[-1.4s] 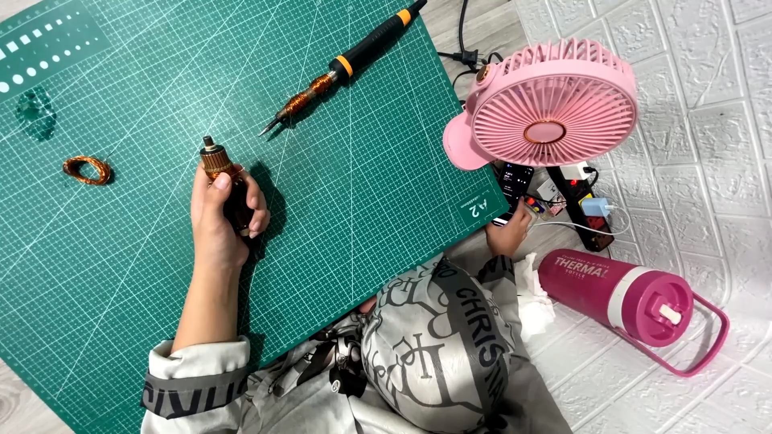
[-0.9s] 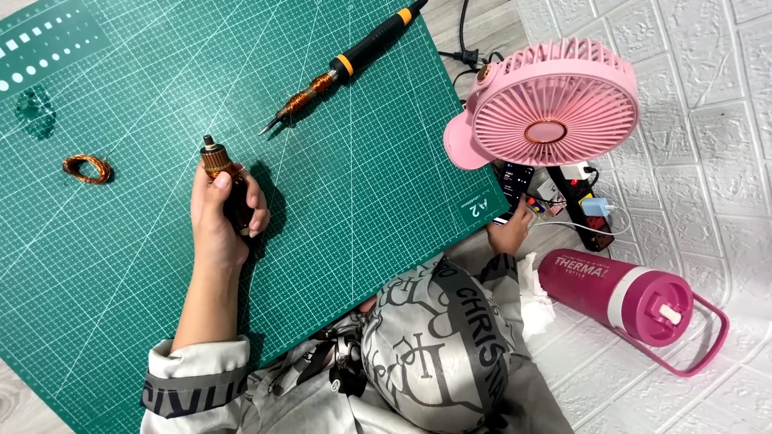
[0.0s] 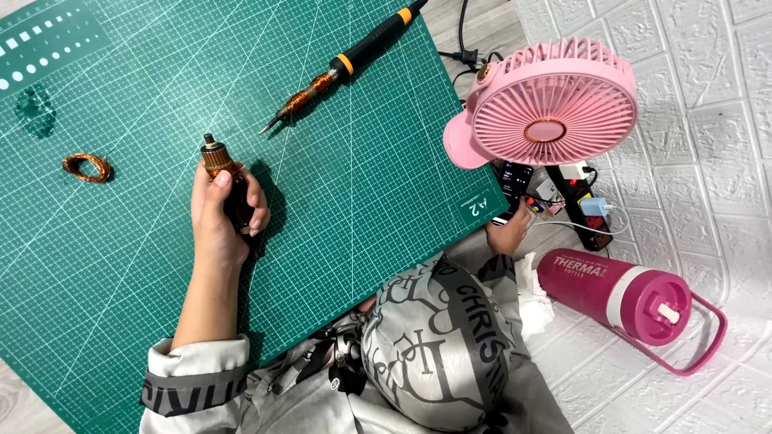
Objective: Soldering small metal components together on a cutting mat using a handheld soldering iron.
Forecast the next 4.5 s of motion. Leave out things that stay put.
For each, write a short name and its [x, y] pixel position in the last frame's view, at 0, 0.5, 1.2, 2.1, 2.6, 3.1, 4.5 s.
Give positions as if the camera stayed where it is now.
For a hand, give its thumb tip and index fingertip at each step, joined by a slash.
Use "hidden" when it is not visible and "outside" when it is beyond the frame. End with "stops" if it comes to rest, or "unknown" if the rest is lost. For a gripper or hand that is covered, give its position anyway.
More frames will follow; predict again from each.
copper-wound motor armature with dark body: [232, 189] [231, 189] [231, 189] [226, 187] [222, 193] [220, 194] [250, 185]
left hand: [223, 171]/[233, 162] [223, 170]/[233, 162] [222, 171]/[231, 162] [218, 169]/[227, 160] [216, 174]/[228, 168] [212, 176]/[225, 169] [264, 185]/[257, 177]
right hand: [486, 212]/[522, 196] [486, 212]/[520, 196] [487, 212]/[524, 194] [642, 278]/[645, 265] [701, 392]/[709, 383] outside [272, 185]/[254, 151]

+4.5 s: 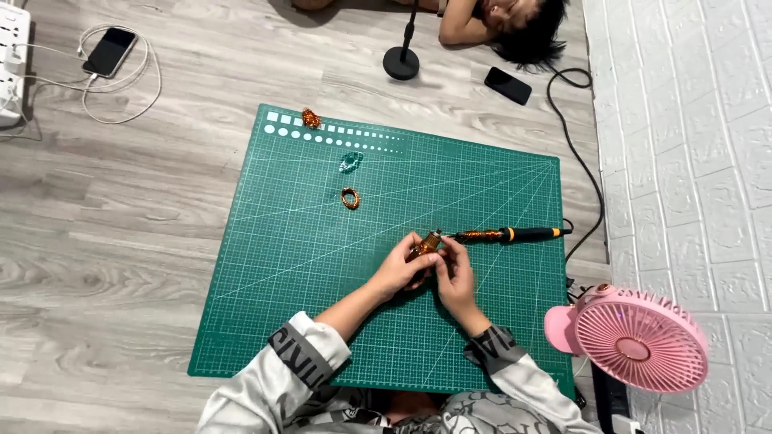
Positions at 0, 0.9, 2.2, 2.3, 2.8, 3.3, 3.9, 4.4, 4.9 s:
left hand: [434, 255]/[425, 250] [422, 263]/[412, 244] [424, 270]/[420, 248] [424, 266]/[420, 237] [425, 266]/[423, 231] [423, 262]/[424, 230] [425, 264]/[424, 233] [421, 250]/[423, 223] [422, 268]/[422, 237]
right hand: [436, 258]/[440, 235] [422, 254]/[425, 237] [422, 252]/[428, 239] [422, 251]/[428, 238] [428, 248]/[431, 235] [428, 248]/[430, 234] [427, 250]/[430, 241] stops

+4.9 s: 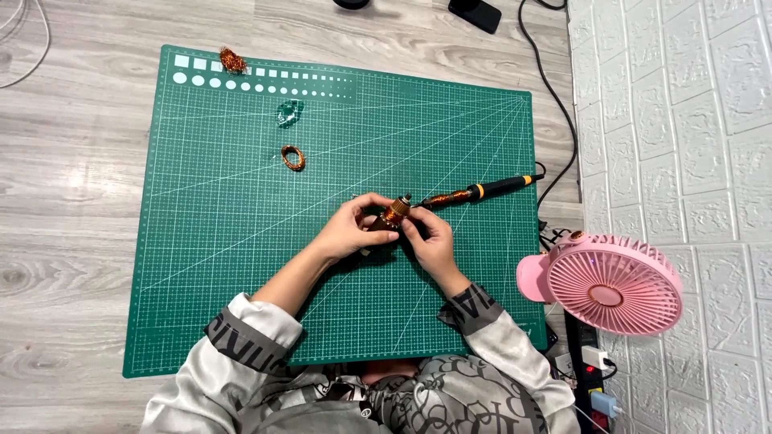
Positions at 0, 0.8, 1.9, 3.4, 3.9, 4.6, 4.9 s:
copper-wound motor armature with dark body: [390, 218] [396, 214] [396, 212] [393, 216] [369, 208] [349, 196] [364, 202]
black and orange soldering iron: [476, 192] [476, 192] [476, 192] [476, 192] [457, 194] [465, 195] [471, 193]
left hand: [392, 241]/[391, 207] [398, 234]/[398, 203] [400, 238]/[398, 199] [390, 213]/[396, 205] [365, 191]/[373, 189] [342, 178]/[351, 176] [360, 190]/[365, 185]
right hand: [400, 221]/[399, 213] [403, 219]/[402, 211] [406, 216]/[404, 208] [402, 219]/[402, 211] [447, 196]/[448, 173] [441, 198]/[447, 186] [460, 197]/[468, 184]

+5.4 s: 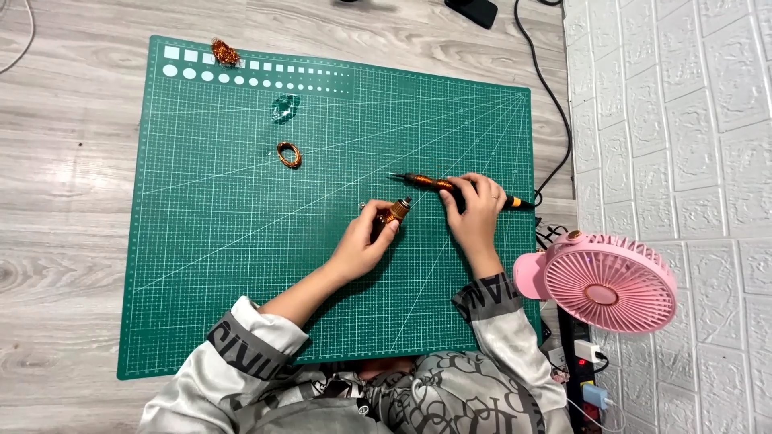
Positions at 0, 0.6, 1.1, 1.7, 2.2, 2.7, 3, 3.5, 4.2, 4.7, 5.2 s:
copper-wound motor armature with dark body: [386, 219] [387, 218] [360, 200] [346, 190] [349, 190] [390, 225] [373, 206] [320, 174] [341, 180] [342, 176] [287, 157]
black and orange soldering iron: [462, 189] [470, 197] [471, 204] [475, 207] [479, 202] [490, 195] [480, 194] [463, 191] [502, 197] [486, 195] [454, 211]
left hand: [395, 224]/[394, 208] [393, 221]/[394, 207] [355, 188]/[359, 180] [338, 178]/[341, 173] [343, 181]/[345, 173] [394, 229]/[399, 211] [370, 202]/[376, 187] [311, 161]/[316, 153] [341, 175]/[339, 166] [341, 177]/[342, 161] [273, 146]/[278, 138]
right hand: [440, 188]/[450, 179] [416, 203]/[417, 198] [410, 219]/[421, 213] [428, 221]/[431, 211] [433, 207]/[439, 195] [443, 186]/[450, 178] [426, 198]/[426, 195] [426, 198]/[430, 181] [486, 189]/[493, 181] [455, 178]/[462, 173] [408, 222]/[414, 206]

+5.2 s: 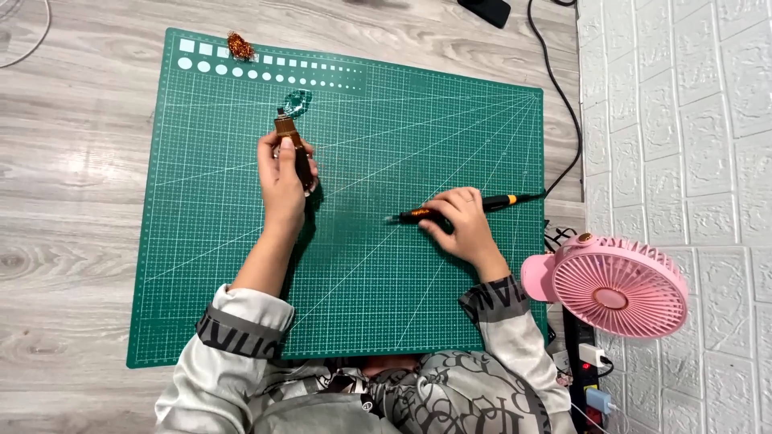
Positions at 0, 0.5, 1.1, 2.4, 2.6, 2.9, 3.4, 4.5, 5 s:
copper-wound motor armature with dark body: [297, 152] [301, 156] [301, 154] [255, 143] [250, 143] [247, 142] [251, 143] [345, 183] [352, 175]
black and orange soldering iron: [462, 210] [476, 218] [496, 203] [472, 223] [483, 214] [481, 217] [486, 212] [514, 199] [475, 194]
left hand: [283, 141]/[289, 133] [289, 143]/[291, 138] [288, 143]/[291, 138] [237, 129]/[242, 125] [230, 127]/[237, 124] [227, 127]/[234, 124] [230, 128]/[236, 124] [354, 192]/[354, 173] [356, 176]/[360, 162]
right hand: [416, 220]/[423, 204] [433, 230]/[444, 214] [465, 198]/[478, 176] [417, 233]/[438, 213] [437, 214]/[459, 196] [431, 213]/[456, 199] [434, 202]/[461, 198] [487, 188]/[501, 175] [437, 203]/[437, 181]

